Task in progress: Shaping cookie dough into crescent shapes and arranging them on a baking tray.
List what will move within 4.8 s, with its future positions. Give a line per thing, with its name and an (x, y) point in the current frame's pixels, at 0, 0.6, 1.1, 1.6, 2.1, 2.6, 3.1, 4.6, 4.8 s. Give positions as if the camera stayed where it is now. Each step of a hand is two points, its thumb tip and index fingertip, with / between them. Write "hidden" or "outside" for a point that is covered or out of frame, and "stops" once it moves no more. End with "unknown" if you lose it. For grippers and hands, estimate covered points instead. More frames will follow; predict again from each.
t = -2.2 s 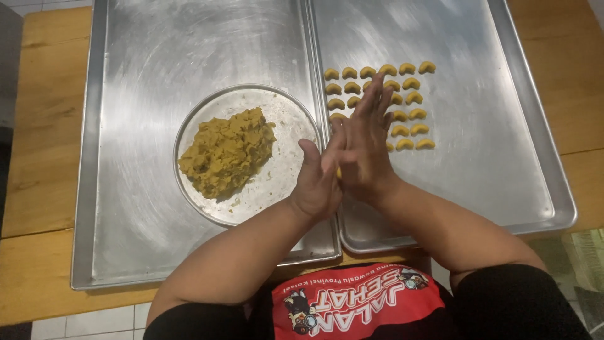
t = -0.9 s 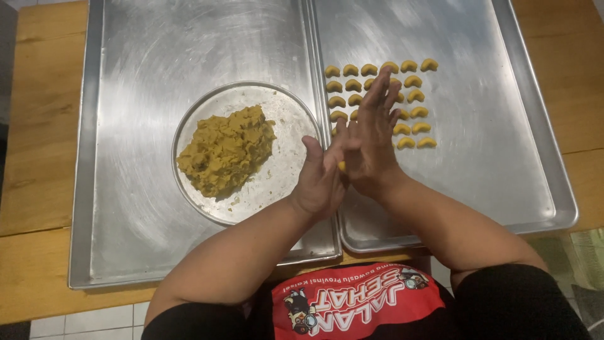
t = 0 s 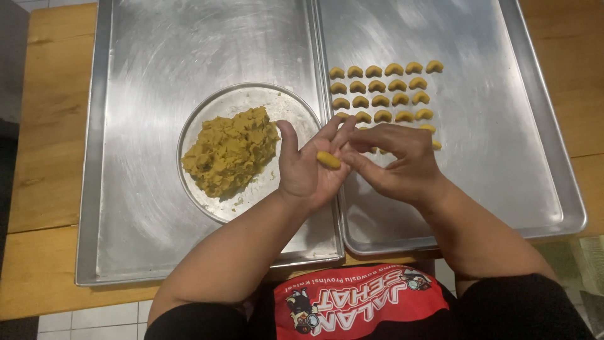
small yellow dough piece: (328, 160) (333, 152) (344, 146) (443, 92) (442, 81) (434, 81) stops
left hand: (271, 126)/(342, 116) (306, 120)/(334, 101) (323, 141)/(324, 112) (407, 159)/(407, 142) (439, 168)/(438, 148) (435, 169)/(434, 154) (439, 170)/(435, 155) (326, 129)/(324, 108) (243, 115)/(240, 93)
right hand: (340, 158)/(342, 137) (337, 160)/(332, 146) (339, 148)/(343, 139) (447, 96)/(451, 89) (444, 83)/(445, 76) (439, 84)/(440, 75) (448, 84)/(444, 77) (347, 134)/(341, 126) (289, 134)/(280, 122)

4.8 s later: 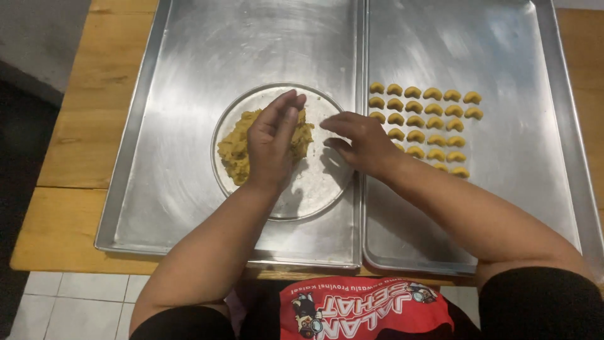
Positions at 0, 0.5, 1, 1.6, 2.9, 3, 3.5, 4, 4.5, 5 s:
small yellow dough piece: hidden hidden (317, 115) (312, 114) (293, 130) (292, 129) hidden hidden hidden (396, 180)
left hand: (294, 112)/(294, 91) (294, 113)/(291, 96) (297, 114)/(295, 101) (290, 109)/(295, 90) (279, 106)/(305, 101) (283, 108)/(306, 103) (294, 106)/(337, 105) (341, 91)/(406, 113) (364, 121)/(415, 133) (362, 133)/(423, 164)
right hand: (326, 139)/(320, 125) (302, 124)/(303, 122) (319, 118)/(316, 117) (314, 117)/(312, 110) (297, 138)/(293, 128) (295, 139)/(293, 137) (304, 148)/(294, 88) (356, 215)/(364, 119) (362, 227)/(376, 146) (382, 198)/(409, 120)

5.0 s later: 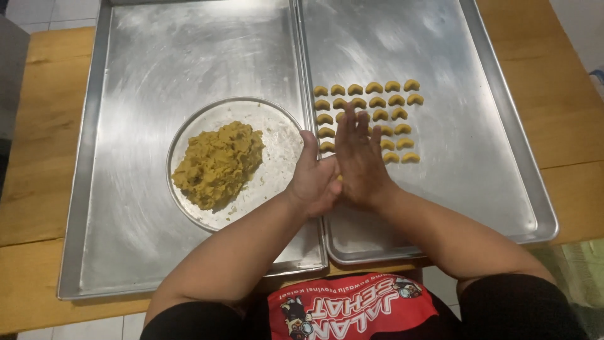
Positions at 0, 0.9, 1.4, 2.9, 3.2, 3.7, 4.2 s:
left hand: (297, 139)/(362, 158) (306, 137)/(366, 156) (314, 135)/(375, 160) (339, 142)/(364, 153) (339, 135)/(373, 141) (328, 139)/(357, 145) (326, 137)/(365, 140)
right hand: (330, 197)/(343, 118) (330, 194)/(357, 109) (325, 190)/(354, 106) (328, 199)/(347, 116) (309, 239)/(318, 153) (310, 234)/(323, 147) (313, 223)/(328, 139)

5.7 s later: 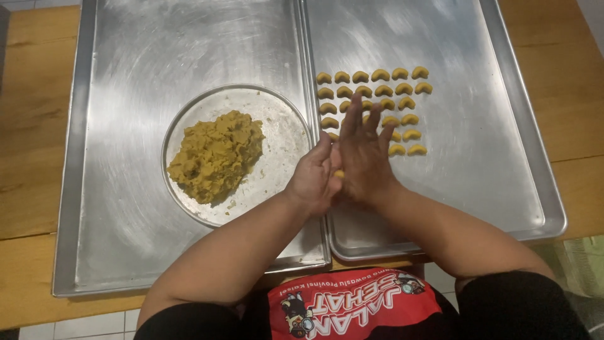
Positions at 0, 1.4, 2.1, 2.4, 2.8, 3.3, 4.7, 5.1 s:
small yellow dough piece: (339, 174) hidden hidden hidden hidden hidden (332, 150) (336, 147)
left hand: (325, 128)/(367, 134) (296, 132)/(379, 127) (302, 128)/(368, 130) (293, 135)/(374, 134) (294, 137)/(365, 131) (294, 130)/(376, 126) (313, 131)/(327, 99) (318, 141)/(317, 109)
right hand: (322, 178)/(353, 107) (340, 192)/(369, 97) (314, 235)/(336, 138) (341, 140)/(388, 87) (338, 154)/(377, 93) (335, 183)/(369, 99) (335, 155)/(329, 137) (338, 151)/(334, 138)

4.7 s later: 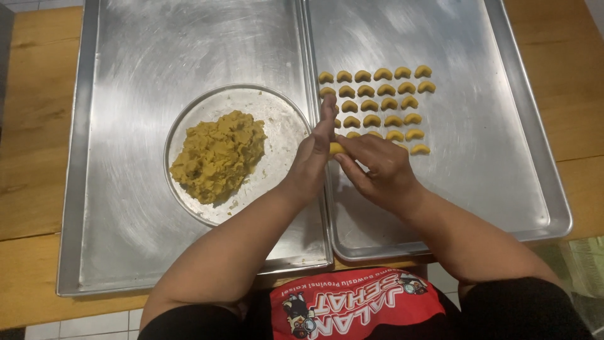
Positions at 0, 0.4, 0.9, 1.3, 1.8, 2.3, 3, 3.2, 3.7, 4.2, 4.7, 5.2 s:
small yellow dough piece: (336, 148) (339, 145) (421, 118) (440, 101) (425, 100) stops
small yellow dough piece: hidden hidden hidden hidden hidden hidden hidden hidden hidden hidden (259, 154) (244, 159)
left hand: (317, 128)/(330, 97) (321, 139)/(320, 108) (361, 146)/(361, 129) (415, 153)/(412, 139) (424, 160)/(424, 150) (431, 163)/(427, 154) (389, 144)/(392, 127) (281, 115)/(284, 94) (226, 121)/(220, 96) (230, 119)/(230, 100) (222, 116)/(264, 107) (202, 116)/(270, 107)
right hand: (339, 154)/(332, 135) (342, 150)/(337, 136) (422, 126)/(428, 113) (445, 106)/(448, 99) (431, 102)/(431, 95) (433, 107)/(436, 99) (420, 112)/(427, 100) (380, 126)/(373, 119) (257, 150)/(245, 137) (261, 152)/(263, 152) (262, 148)/(252, 143) (269, 146)/(257, 136)

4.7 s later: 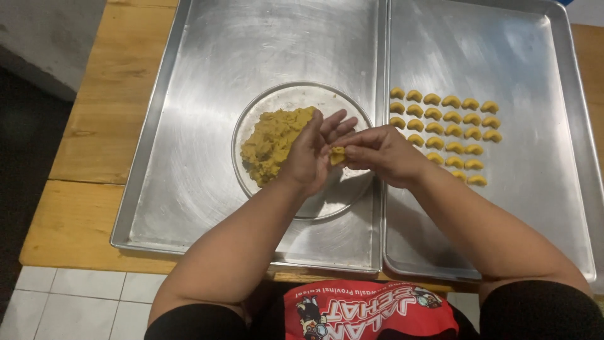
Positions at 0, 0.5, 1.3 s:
small yellow dough piece: (337, 155) (323, 156) (312, 150)
left hand: (314, 111)/(344, 111) (295, 108)/(361, 113) (261, 106)/(339, 96)
right hand: (343, 149)/(331, 143) (360, 149)/(351, 137) (339, 159)/(337, 153)

